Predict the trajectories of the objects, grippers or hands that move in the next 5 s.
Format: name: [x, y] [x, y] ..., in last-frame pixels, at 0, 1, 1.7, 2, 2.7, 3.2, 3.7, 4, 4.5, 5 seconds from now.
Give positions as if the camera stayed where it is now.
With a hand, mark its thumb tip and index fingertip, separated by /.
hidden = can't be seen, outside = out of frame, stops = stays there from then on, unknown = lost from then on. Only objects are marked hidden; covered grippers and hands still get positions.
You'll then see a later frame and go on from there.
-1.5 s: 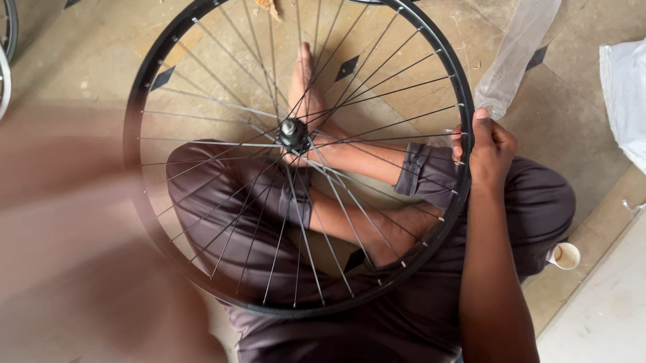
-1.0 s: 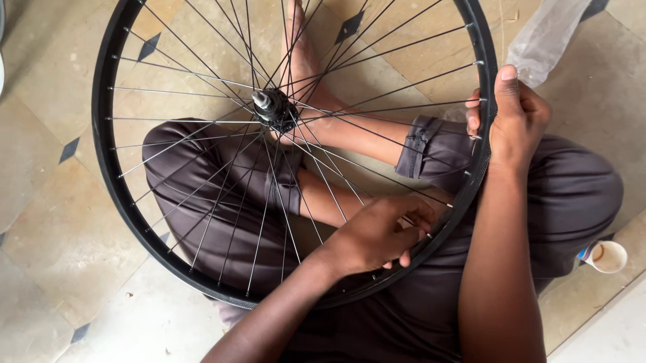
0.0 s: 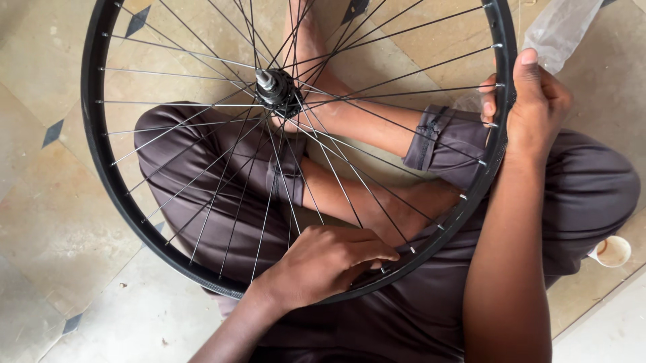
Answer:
left hand: [375, 268]/[393, 257] [376, 270]/[401, 258] [425, 227]/[431, 217] [429, 232]/[438, 223] [433, 223]/[441, 219] [448, 239]/[453, 208] [444, 225]/[442, 209] [446, 219]/[442, 209] [447, 227]/[455, 217] [449, 221]/[461, 218]
right hand: [533, 52]/[501, 78] [508, 70]/[512, 37] [438, 239]/[444, 224] [440, 245]/[445, 230] [437, 242]/[440, 229] [444, 236]/[450, 222] [441, 241]/[458, 217] [451, 249]/[466, 211] [482, 266]/[487, 209] [481, 254]/[487, 199]

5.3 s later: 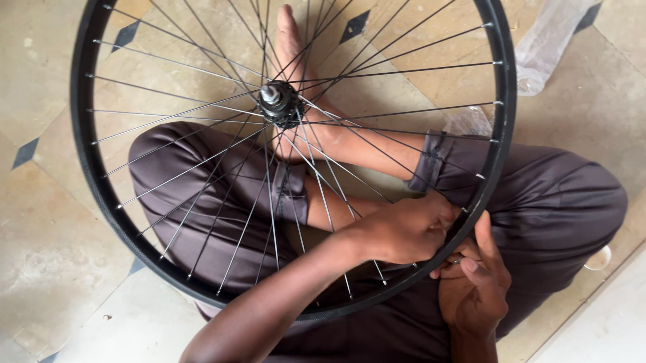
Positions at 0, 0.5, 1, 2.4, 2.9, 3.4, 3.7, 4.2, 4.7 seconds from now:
black spoked bicycle wheel: [282, 106] [275, 106] [254, 99] [273, 108] [270, 108] stops
left hand: [451, 235]/[451, 237] [442, 226]/[437, 220] [421, 200]/[422, 168] [410, 239]/[427, 221] [393, 259]/[398, 243] [395, 257]/[403, 242] [401, 256]/[409, 242] [390, 253]/[401, 229] [396, 254]/[408, 241]
right hand: [477, 262]/[478, 209] [476, 245]/[470, 201] [476, 143]/[450, 148] [483, 99]/[488, 55] [474, 97]/[479, 54] [467, 97]/[475, 51] stops

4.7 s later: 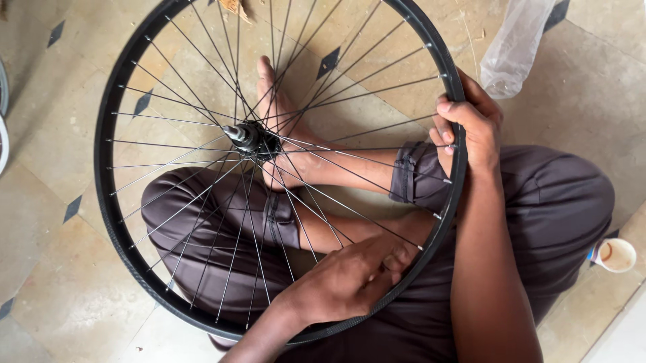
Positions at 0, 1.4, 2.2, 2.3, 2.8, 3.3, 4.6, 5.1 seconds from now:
black spoked bicycle wheel: [258, 141] [264, 130] [263, 133] [264, 131] [264, 132] [272, 136] [272, 129] [272, 127]
left hand: [393, 270]/[403, 257] [399, 256]/[410, 232] [415, 242]/[414, 226] [411, 239]/[415, 218] [408, 240]/[418, 205] [416, 270]/[427, 236] [388, 288]/[412, 259] [384, 285]/[418, 251]
right hand: [445, 108]/[445, 66] [457, 103]/[451, 74] [447, 114]/[449, 67] [447, 114]/[450, 67] [451, 113]/[453, 65] [486, 121]/[485, 69] [476, 112]/[476, 62] [477, 105]/[469, 59]

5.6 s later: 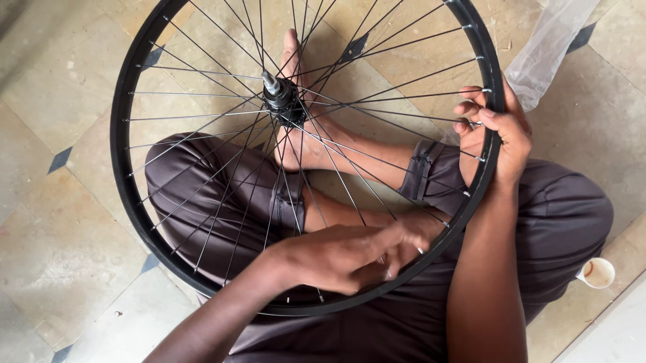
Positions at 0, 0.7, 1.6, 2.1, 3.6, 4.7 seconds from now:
left hand: [374, 273]/[416, 243] [413, 242]/[438, 221] [403, 249]/[410, 244] [403, 256]/[415, 245] [392, 253]/[409, 244] [369, 268]/[381, 255]
right hand: [492, 114]/[490, 69] [473, 126]/[485, 82] [479, 126]/[488, 79] stops

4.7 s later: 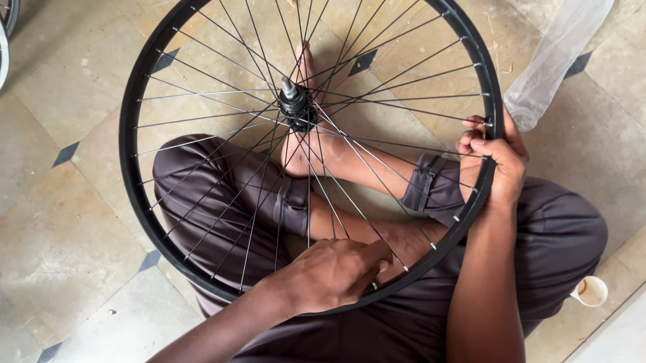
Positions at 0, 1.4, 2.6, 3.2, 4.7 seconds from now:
left hand: [368, 276]/[380, 264] [404, 257]/[411, 229] [390, 266]/[400, 263] [396, 269]/[407, 258] [372, 283]/[389, 271]

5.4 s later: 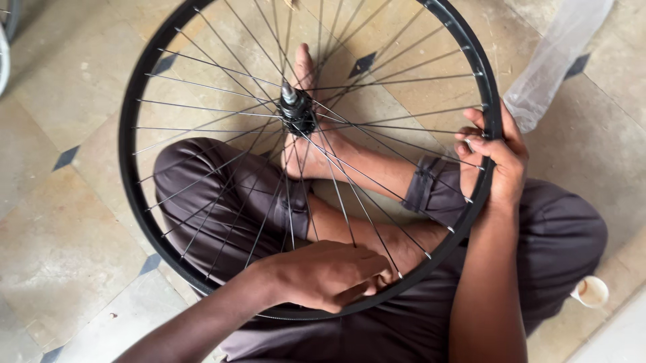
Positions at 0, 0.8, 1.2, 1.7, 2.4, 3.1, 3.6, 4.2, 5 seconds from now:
black spoked bicycle wheel: [300, 113] [300, 112] [306, 110] [316, 129] [318, 125] [309, 130] [306, 127] [307, 124] [297, 120]
left hand: [378, 290]/[390, 282] [360, 285]/[376, 265] [336, 124]/[292, 78] [345, 152]/[312, 101] [349, 144]/[313, 95] [329, 245]/[349, 223] [367, 294]/[377, 284] [358, 301]/[380, 287] [413, 256]/[424, 246]
right hand: [479, 143]/[492, 93] [481, 143]/[492, 93] [525, 144]/[531, 120] [375, 290]/[378, 264] [393, 268]/[389, 236] [326, 129]/[304, 106] [314, 124]/[297, 103] [305, 119]/[292, 96] [478, 123]/[477, 118]

